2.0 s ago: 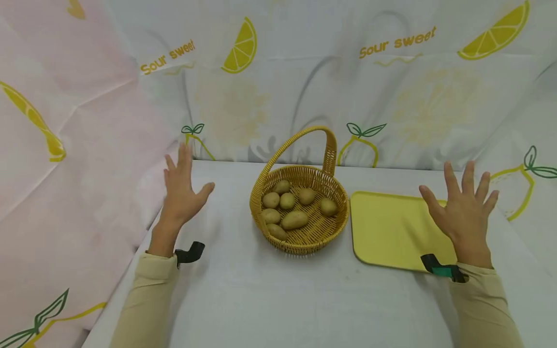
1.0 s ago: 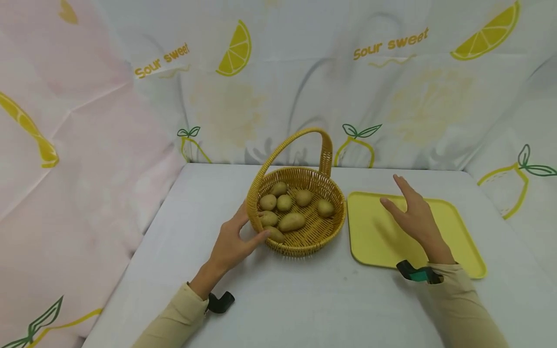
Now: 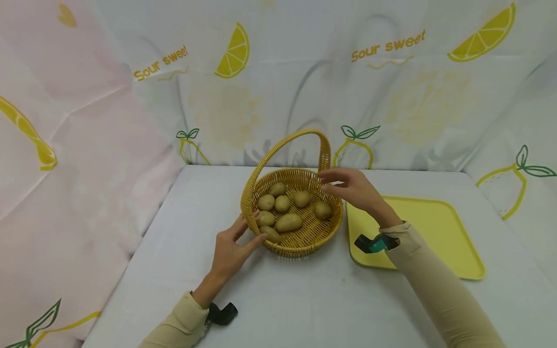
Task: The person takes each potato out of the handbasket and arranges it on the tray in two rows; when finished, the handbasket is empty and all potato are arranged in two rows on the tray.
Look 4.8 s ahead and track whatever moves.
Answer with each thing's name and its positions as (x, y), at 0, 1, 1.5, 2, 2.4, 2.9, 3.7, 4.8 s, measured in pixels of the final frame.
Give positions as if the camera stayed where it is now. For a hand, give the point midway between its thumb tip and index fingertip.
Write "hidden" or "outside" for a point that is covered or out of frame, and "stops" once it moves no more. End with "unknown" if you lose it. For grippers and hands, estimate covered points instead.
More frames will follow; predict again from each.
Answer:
small brown potato: (277, 189) (277, 189) (277, 189) (277, 189) (276, 191) (277, 189) (287, 184) (319, 192)
right hand: (315, 182) (282, 176) (275, 182) (273, 188) (271, 190) (273, 185) (280, 183) (311, 192)

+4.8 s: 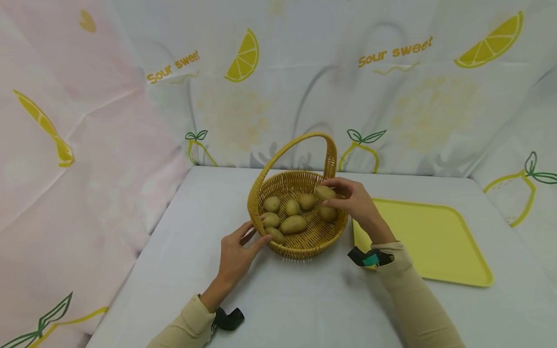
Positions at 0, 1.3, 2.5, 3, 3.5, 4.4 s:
small brown potato: (326, 193) (363, 193) (366, 206) stops
right hand: (317, 194) (357, 193) (360, 207) (360, 207) (360, 193) (297, 181)

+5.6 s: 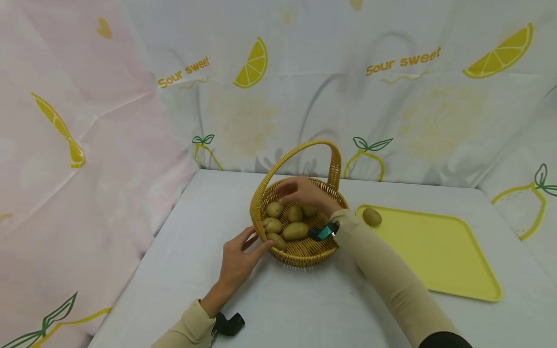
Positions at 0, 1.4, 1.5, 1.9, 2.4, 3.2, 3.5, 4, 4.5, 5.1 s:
small brown potato: (274, 210) (278, 206) (279, 204) (280, 195) (284, 192) (296, 194) (301, 196) (313, 201) (330, 202) (359, 201)
right hand: (272, 197) (269, 206) (269, 204) (270, 196) (275, 193) (287, 195) (293, 197) (305, 201) (322, 204) (350, 202)

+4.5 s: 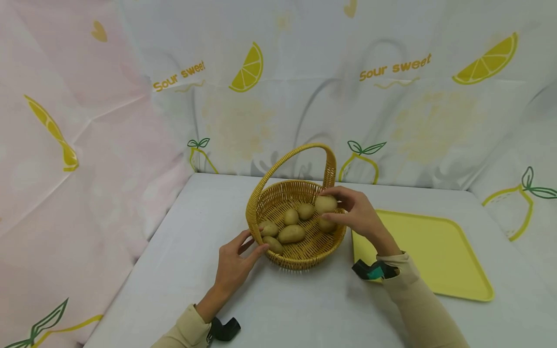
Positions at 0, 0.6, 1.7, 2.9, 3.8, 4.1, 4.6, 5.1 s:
small brown potato: (326, 204) (353, 203) (388, 210) (389, 223) stops
right hand: (317, 206) (345, 204) (382, 209) (383, 220) (382, 207) (365, 196) (326, 189) (303, 193)

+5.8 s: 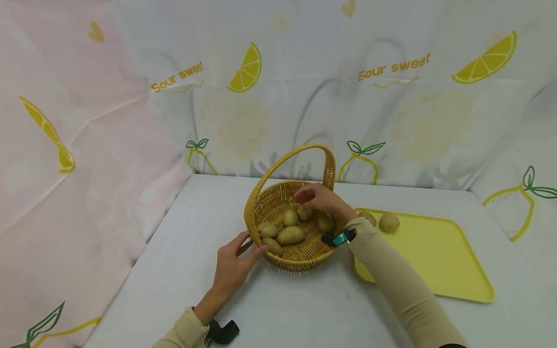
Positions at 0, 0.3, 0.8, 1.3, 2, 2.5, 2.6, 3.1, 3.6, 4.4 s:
small brown potato: (305, 213) (305, 213) (303, 212) (298, 206) (299, 203) (303, 201) (306, 200) (324, 202) (338, 200) (376, 202)
right hand: (292, 203) (295, 208) (293, 211) (290, 206) (291, 202) (295, 199) (297, 199) (317, 201) (330, 200) (368, 200)

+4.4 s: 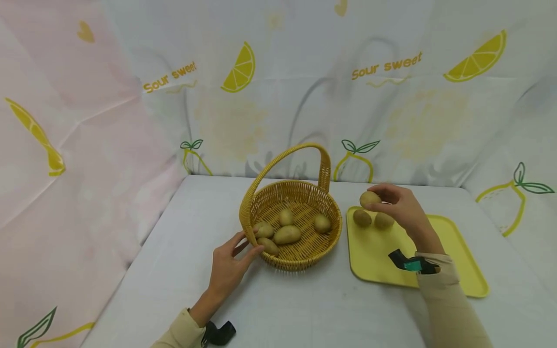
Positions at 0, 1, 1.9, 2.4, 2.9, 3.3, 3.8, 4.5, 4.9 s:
small brown potato: (370, 200) (404, 207) (407, 221) stops
right hand: (362, 198) (399, 206) (401, 218) (400, 220) (399, 219) (394, 202) (333, 192) (289, 200) (280, 205)

